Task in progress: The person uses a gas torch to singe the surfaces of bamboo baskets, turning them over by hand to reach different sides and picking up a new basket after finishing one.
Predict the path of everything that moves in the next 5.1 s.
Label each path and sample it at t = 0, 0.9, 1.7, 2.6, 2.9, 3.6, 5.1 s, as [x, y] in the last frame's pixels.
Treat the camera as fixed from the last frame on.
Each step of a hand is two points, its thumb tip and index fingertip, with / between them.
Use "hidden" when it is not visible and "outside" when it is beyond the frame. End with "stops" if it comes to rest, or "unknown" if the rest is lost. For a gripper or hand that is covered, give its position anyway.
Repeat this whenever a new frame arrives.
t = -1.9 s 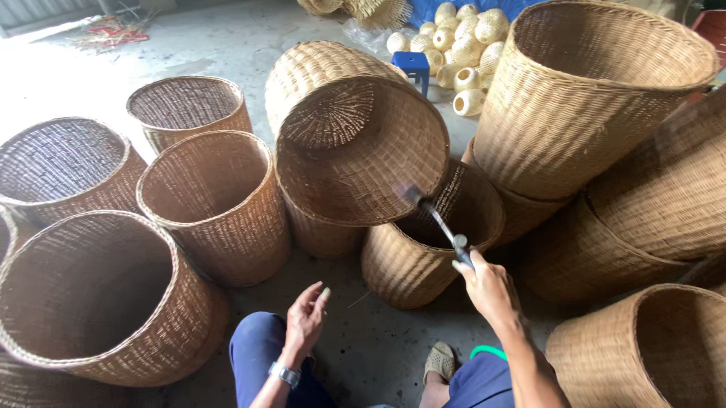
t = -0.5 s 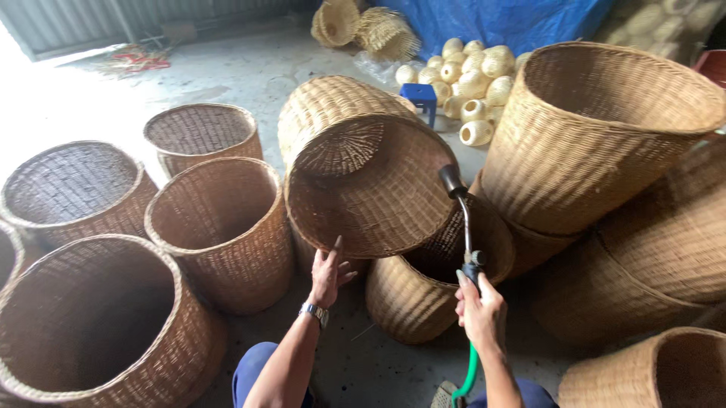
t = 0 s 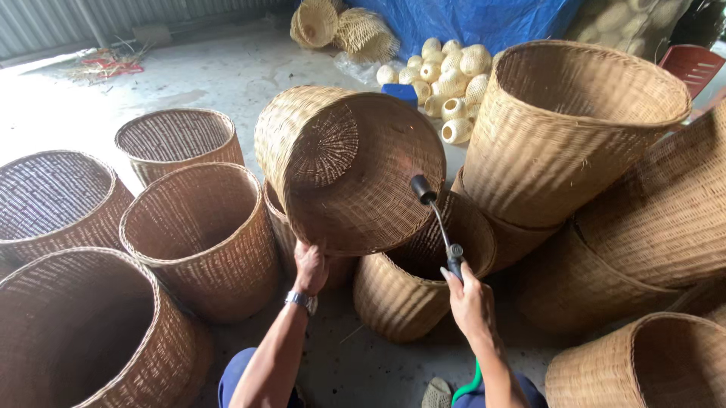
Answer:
gas torch with green hose: [442, 229] [425, 278] [364, 217] [356, 211] [367, 223] [491, 289] [419, 264]
woven bamboo basket: [349, 168] [343, 198] [347, 185] [342, 188] [345, 189] [311, 196] [321, 178]
left hand: [322, 238]/[318, 220] [308, 311]/[283, 267] [307, 298]/[280, 252] [311, 275]/[279, 243] [291, 276]/[265, 229] [293, 266]/[308, 239] [267, 192]/[264, 199]
right hand: [449, 274]/[454, 270] [448, 308]/[456, 290] [369, 227]/[378, 234] [360, 223]/[355, 215] [390, 260]/[385, 254] [511, 352]/[502, 345] [451, 327]/[448, 308]

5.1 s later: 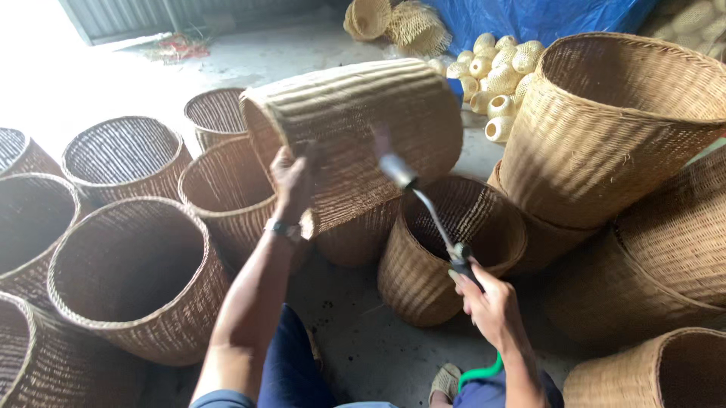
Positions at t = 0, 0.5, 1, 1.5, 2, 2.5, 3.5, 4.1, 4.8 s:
gas torch with green hose: [438, 223] [425, 206] [479, 148] [470, 169] [427, 179] [443, 145] [434, 157] [467, 141] [385, 169]
woven bamboo basket: [357, 138] [364, 146] [359, 150] [353, 146] [360, 151] [361, 150] [352, 145] [334, 155] [338, 151]
left hand: [309, 150]/[306, 156] [337, 203]/[331, 192] [335, 221]/[328, 215] [328, 209]/[323, 206] [332, 215]/[328, 210] [335, 218]/[332, 216] [316, 195]/[318, 199] [271, 170]/[278, 190] [296, 196]/[304, 208]
right hand: [460, 281]/[460, 267] [460, 248]/[462, 229] [514, 185]/[518, 182] [509, 203]/[508, 196] [466, 209]/[467, 187] [474, 184]/[479, 174] [466, 186]/[471, 178] [496, 176]/[500, 181] [421, 210]/[424, 182]

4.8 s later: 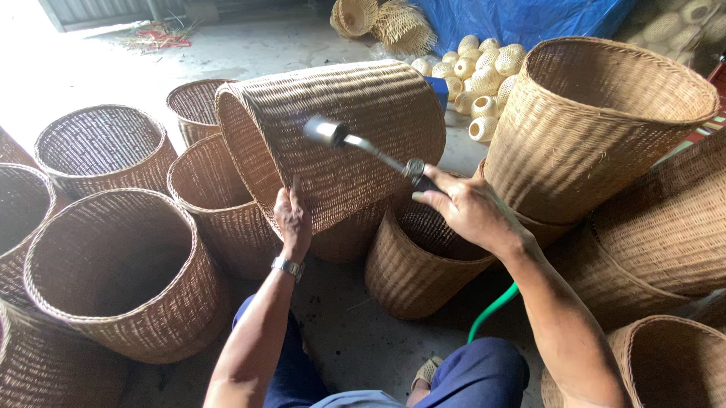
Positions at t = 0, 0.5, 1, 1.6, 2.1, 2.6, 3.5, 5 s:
gas torch with green hose: [383, 158] [371, 167] [379, 179] [385, 140] [426, 127] [378, 104] [446, 117] [458, 128]
woven bamboo basket: [332, 143] [328, 140] [321, 140] [310, 149] [305, 156] [312, 159] [311, 159] [304, 149]
left hand: [291, 188]/[299, 199] [307, 201]/[309, 200] [302, 201]/[304, 199] [249, 197]/[255, 206] [244, 210]/[251, 219] [258, 231]/[266, 233] [268, 232]/[269, 229] [250, 182]/[250, 203]
right hand: [418, 198]/[421, 171] [408, 203]/[412, 170] [417, 213]/[421, 182] [417, 181]/[422, 158] [453, 160]/[457, 157] [402, 139]/[409, 128] [481, 142]/[498, 151] [479, 163]/[484, 162]

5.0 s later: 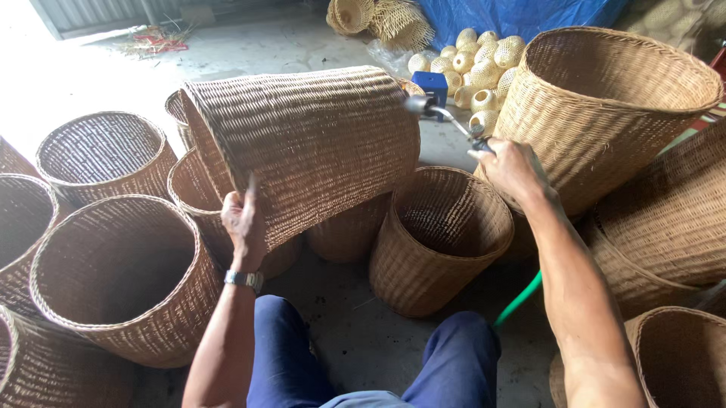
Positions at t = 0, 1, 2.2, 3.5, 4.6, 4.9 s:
gas torch with green hose: [457, 125] [370, 138] [409, 112] [428, 138] [353, 153] [409, 131]
left hand: [252, 183]/[252, 204] [290, 209]/[290, 214] [252, 187]/[249, 196] [265, 214]/[249, 200] [250, 186]/[256, 200] [271, 205]/[269, 195]
right hand: [479, 159]/[484, 158] [402, 174]/[412, 148] [435, 141]/[439, 132] [461, 172]/[457, 163] [403, 190]/[403, 160] [439, 169]/[439, 157]

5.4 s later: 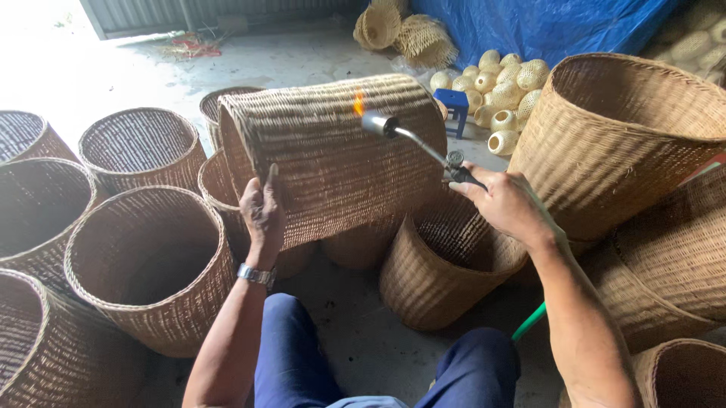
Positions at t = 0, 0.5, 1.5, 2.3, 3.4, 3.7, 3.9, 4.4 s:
gas torch with green hose: [429, 150] [465, 147] [439, 133] [399, 146] [415, 123] [386, 107] [376, 96] [373, 113]
woven bamboo basket: [332, 158] [338, 162] [336, 153] [323, 156] [325, 163] stops
left hand: [272, 171]/[268, 198] [261, 179]/[255, 187] [286, 207]/[289, 218] [281, 181]/[281, 175] [268, 200]/[274, 214] [266, 214]/[274, 226] [267, 221]/[274, 236] [266, 219]/[273, 235]
right hand: [458, 186]/[464, 165] [502, 185]/[499, 183] [465, 171]/[471, 165] [433, 181]/[436, 168] [453, 155]/[454, 138] [420, 131]/[426, 112] [408, 116]/[414, 107] [414, 132]/[411, 120]

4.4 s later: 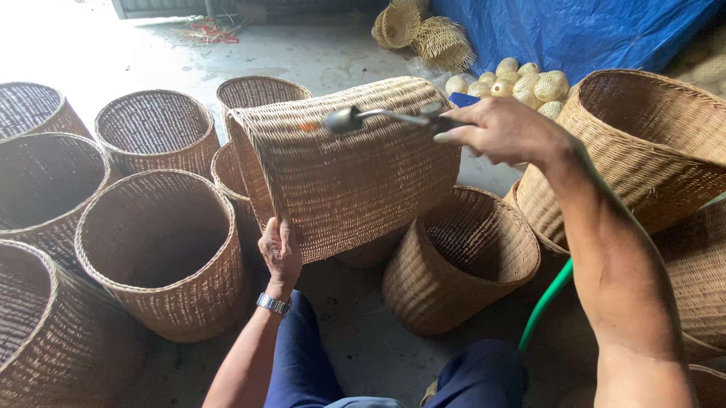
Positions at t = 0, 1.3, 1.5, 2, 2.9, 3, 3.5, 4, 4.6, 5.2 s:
gas torch with green hose: [404, 117] [445, 198] [417, 210] [413, 213] [481, 179] [476, 173] [482, 139] [461, 123] [479, 108] [423, 111]
woven bamboo basket: [344, 165] [339, 155] [337, 153] [335, 149] [341, 154] [331, 157] [340, 160] [346, 164] stops
left hand: [285, 216]/[290, 233] [287, 211]/[290, 225] [297, 205]/[294, 211] [311, 212]/[308, 212] [295, 176]/[290, 174] [292, 185]/[286, 175] [296, 199]/[290, 187] [303, 208]/[298, 191] [303, 221]/[299, 203] [309, 212]/[306, 195]
right hand: [446, 139]/[442, 126] [469, 247]/[469, 225] [450, 250]/[456, 225] [439, 259]/[442, 231] [497, 229]/[502, 225] [500, 206]/[507, 196] [506, 172]/[512, 176] [487, 157]/[492, 148] [510, 133]/[515, 138] [459, 138]/[462, 129]

